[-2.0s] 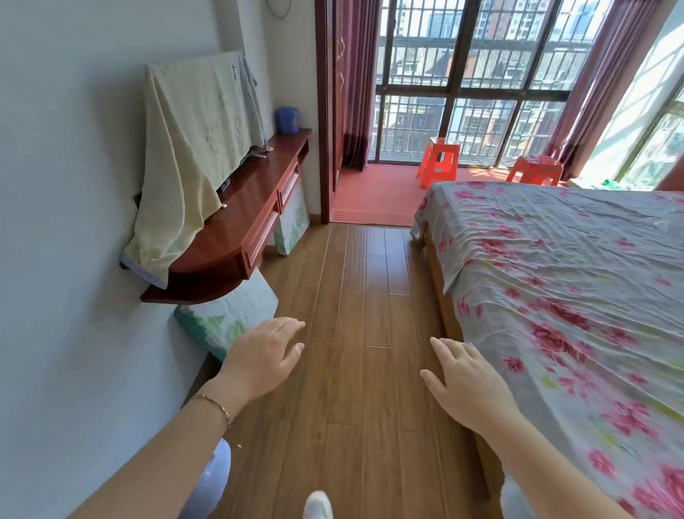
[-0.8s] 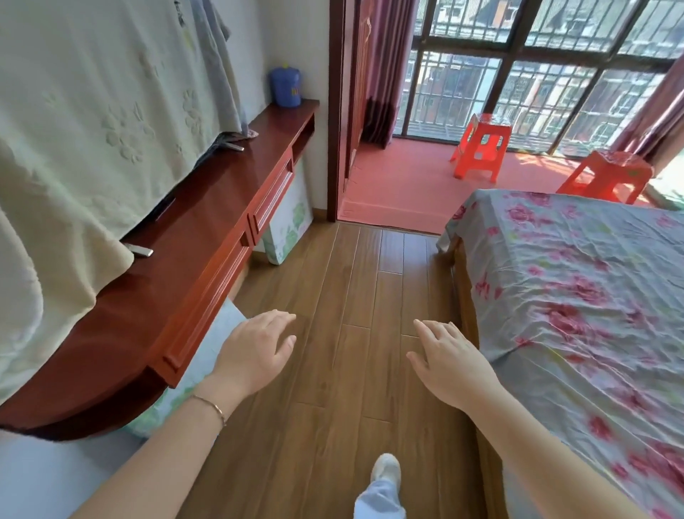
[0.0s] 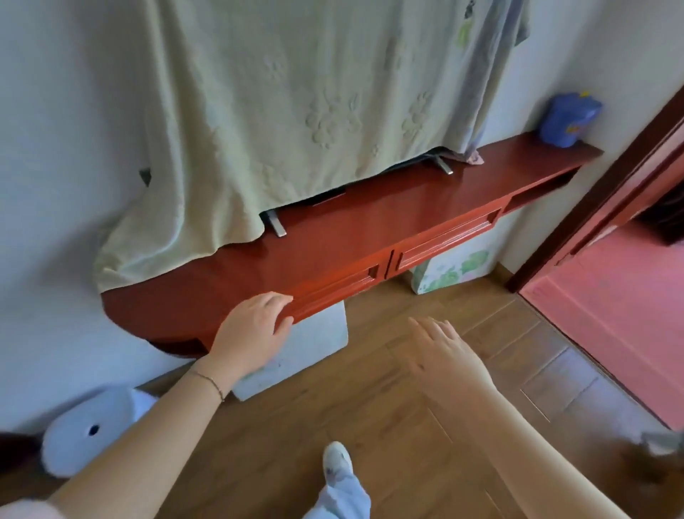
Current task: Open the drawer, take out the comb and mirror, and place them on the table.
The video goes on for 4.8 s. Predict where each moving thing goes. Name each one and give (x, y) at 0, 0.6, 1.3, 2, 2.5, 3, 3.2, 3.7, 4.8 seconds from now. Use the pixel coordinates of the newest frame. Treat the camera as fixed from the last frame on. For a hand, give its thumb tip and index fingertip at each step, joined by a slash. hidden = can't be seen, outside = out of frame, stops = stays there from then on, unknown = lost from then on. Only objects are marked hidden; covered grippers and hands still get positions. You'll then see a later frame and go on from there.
red-fronted wooden drawer: (315, 297) (315, 297) (315, 297) (308, 311) (330, 351) (343, 375) (344, 382) (356, 359) (356, 359)
yellow hand mirror: hidden hidden hidden hidden (330, 291) (330, 291) (330, 291) (330, 291) (317, 321)
cream comb: hidden hidden hidden hidden (363, 271) (363, 271) (363, 271) (363, 271) (358, 302)
left hand: (290, 314)/(291, 293) (269, 300)/(261, 283) (284, 338)/(293, 334) (269, 338)/(280, 325) (297, 388)/(305, 372) (310, 415)/(319, 398) (311, 435)/(324, 428) (354, 316)/(359, 322) (313, 354)/(302, 350)
right hand: (404, 344)/(405, 312) (363, 263)/(352, 243) (351, 298)/(347, 304) (354, 305)/(348, 297) (381, 345)/(377, 335) (391, 365)/(386, 355) (393, 366)/(385, 364) (385, 331)/(378, 334) (357, 313)/(369, 308)

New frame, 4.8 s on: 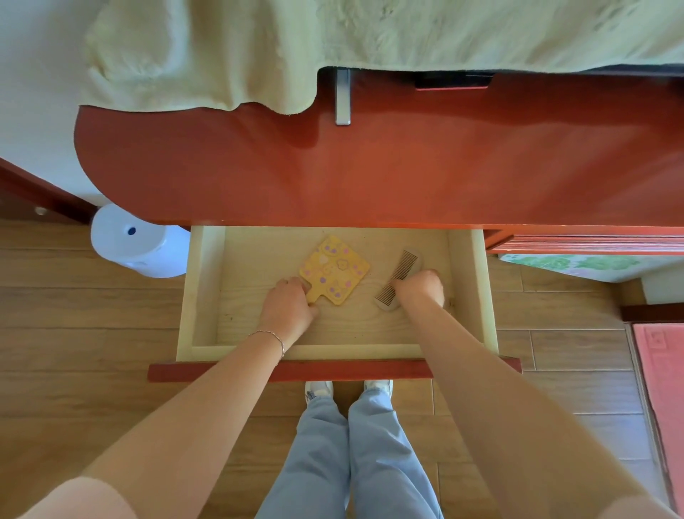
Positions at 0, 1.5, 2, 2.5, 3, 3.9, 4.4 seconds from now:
yellow hand mirror: (332, 272) (417, 124) (408, 123) (406, 127) (405, 130) (404, 137) (404, 137)
cream comb: (398, 279) (484, 146) (457, 142) (453, 152) (459, 145) (454, 155) (454, 155)
left hand: (312, 303)/(304, 288) (404, 165)/(409, 164) (409, 151)/(408, 154) (407, 157)/(392, 159) (408, 164)/(390, 160) (368, 358)/(349, 296) (335, 387)/(341, 295)
right hand: (396, 281)/(417, 281) (487, 156)/(477, 153) (466, 157)/(458, 148) (476, 157)/(452, 114) (455, 177)/(441, 142) (374, 369)/(378, 304) (378, 375)/(386, 297)

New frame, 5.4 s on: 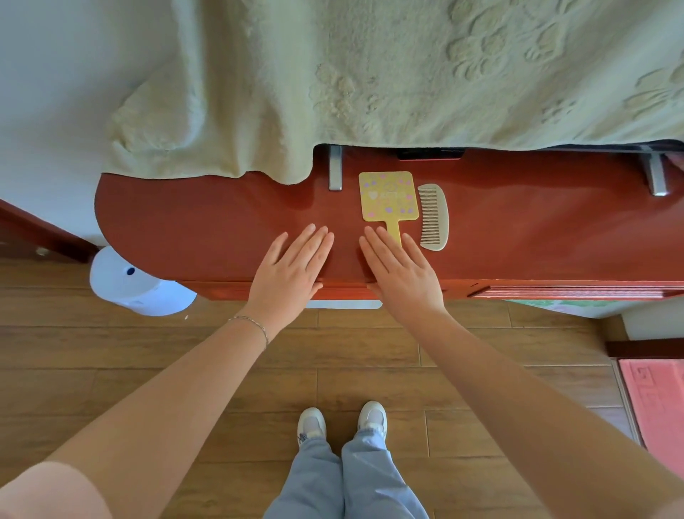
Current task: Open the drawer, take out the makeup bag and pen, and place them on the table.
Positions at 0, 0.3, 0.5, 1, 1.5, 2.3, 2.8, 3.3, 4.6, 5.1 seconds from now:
red-fronted wooden drawer: (326, 292) (356, 294) stops
red-fronted wooden drawer: (572, 292) (572, 292) (572, 292) (572, 292) (572, 292) (572, 292) (572, 292) (572, 292) (574, 385) (621, 390)
left hand: (315, 284)/(322, 233) (328, 288)/(335, 247) (374, 295)/(376, 257) (533, 335)/(529, 302) (592, 330)/(575, 299) (570, 269)/(553, 248) (588, 316)/(560, 303) (497, 307)/(495, 307) (507, 411)/(526, 399) outside
right hand: (375, 284)/(372, 237) (373, 281)/(363, 241) (398, 290)/(402, 257) (636, 402)/(643, 371) outside (675, 275)/(655, 249) (676, 297)/(645, 267) (595, 318)/(586, 314) (631, 409)/(611, 403) (680, 423)/(669, 438)

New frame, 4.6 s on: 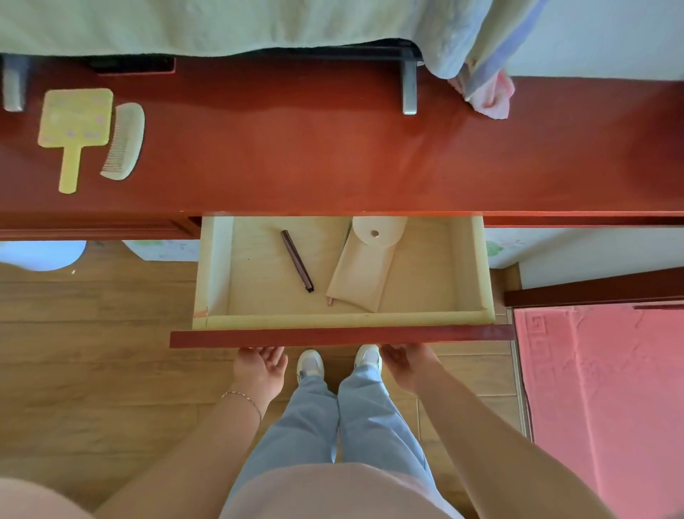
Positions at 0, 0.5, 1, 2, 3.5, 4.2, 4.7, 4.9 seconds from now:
cream makeup pouch: (366, 262) (366, 262) (363, 265) (372, 274) (231, 137) stops
dark makeup pen: (297, 260) (297, 260) (297, 260) (297, 260) (297, 260) (233, 252) (251, 252) (290, 262)
thin silver makeup pencil: (331, 300) (331, 300) (331, 300) (331, 300) (331, 300) (346, 270) (348, 255) (345, 261)
left hand: (258, 351)/(274, 340) (361, 347)/(364, 363) (316, 262)/(326, 241) (341, 280)/(339, 278) (192, 153)/(191, 136) (274, 264)/(265, 261) (244, 277)/(258, 243) (286, 274)/(289, 254)
right hand: (395, 348)/(393, 344) (353, 357)/(356, 373) (384, 257)/(387, 250) (402, 270)/(402, 268) (269, 132)/(266, 124) (345, 253)/(357, 261) (352, 255)/(354, 258) (349, 258)/(350, 258)

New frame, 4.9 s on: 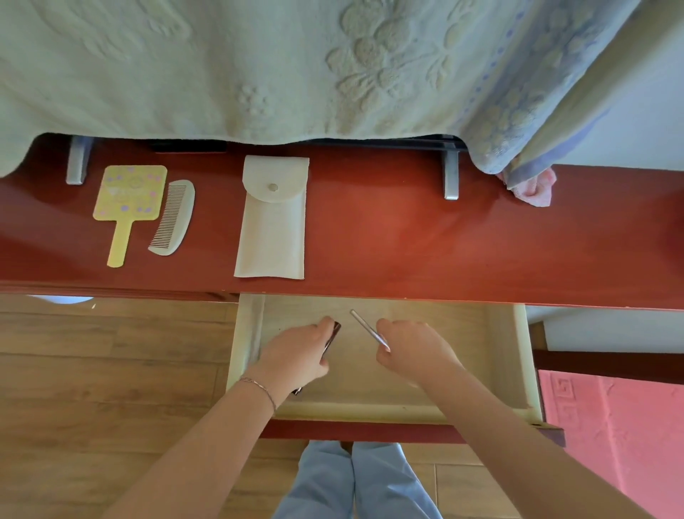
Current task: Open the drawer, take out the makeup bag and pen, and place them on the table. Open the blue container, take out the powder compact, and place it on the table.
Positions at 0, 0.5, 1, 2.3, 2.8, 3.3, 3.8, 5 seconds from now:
red-fronted wooden drawer: (379, 419) (379, 419) (379, 419) (379, 416) (379, 335) (376, 308) (414, 318) hidden
dark makeup pen: (326, 345) (345, 221) (346, 214) (341, 219) (341, 219) (341, 219) (341, 219) hidden
thin silver makeup pencil: (379, 339) (397, 227) (377, 227) stops
left hand: (319, 352)/(323, 330) (354, 221)/(340, 198) (351, 214)/(337, 191) (348, 443)/(361, 356) (346, 346)/(348, 284) (345, 292)/(352, 278) (396, 306)/(395, 283) outside
right hand: (385, 340)/(386, 339) (393, 214)/(404, 230) (376, 215)/(385, 225) (402, 443)/(396, 357) (407, 345)/(415, 283) (411, 295)/(409, 273) (445, 328)/(454, 292) outside

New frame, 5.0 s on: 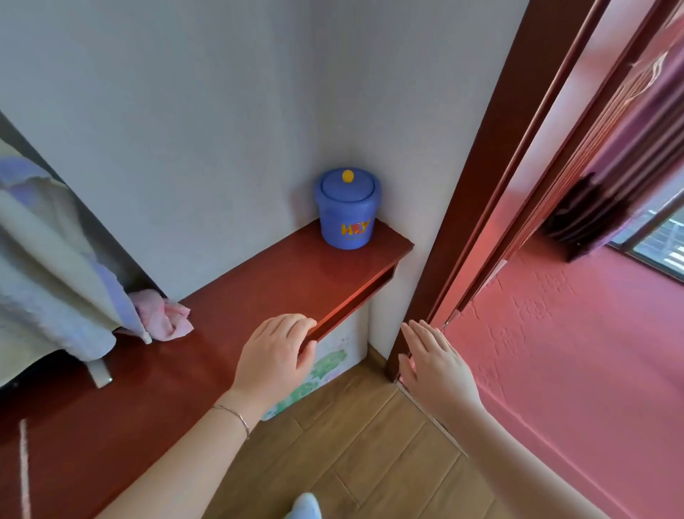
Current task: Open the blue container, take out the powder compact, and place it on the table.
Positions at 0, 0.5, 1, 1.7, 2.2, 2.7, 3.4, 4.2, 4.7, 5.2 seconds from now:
blue lid with yellow knob: (347, 184) (347, 184) (347, 184) (358, 159) (376, 168) (378, 170) (357, 166) (345, 184) (346, 184) (340, 179)
round white powder compact: hidden hidden hidden (351, 191) hidden hidden (323, 168) (243, 292) (244, 303) (242, 292)
left hand: (311, 339)/(311, 330) (301, 258)/(299, 256) (313, 205)/(307, 201) (325, 182)/(326, 184) (354, 195)/(352, 204) (357, 193)/(357, 193) (312, 156)/(316, 151) (224, 284)/(227, 276) (222, 298)/(226, 291) (231, 281)/(227, 279)
right hand: (403, 357)/(408, 336) (370, 240)/(372, 216) (364, 195)/(367, 173) (367, 153)/(364, 155) (387, 163)/(383, 161) (390, 164)/(386, 160) (367, 158)/(364, 155) (346, 175)/(349, 174) (347, 175)/(350, 172) (342, 169)/(346, 155)

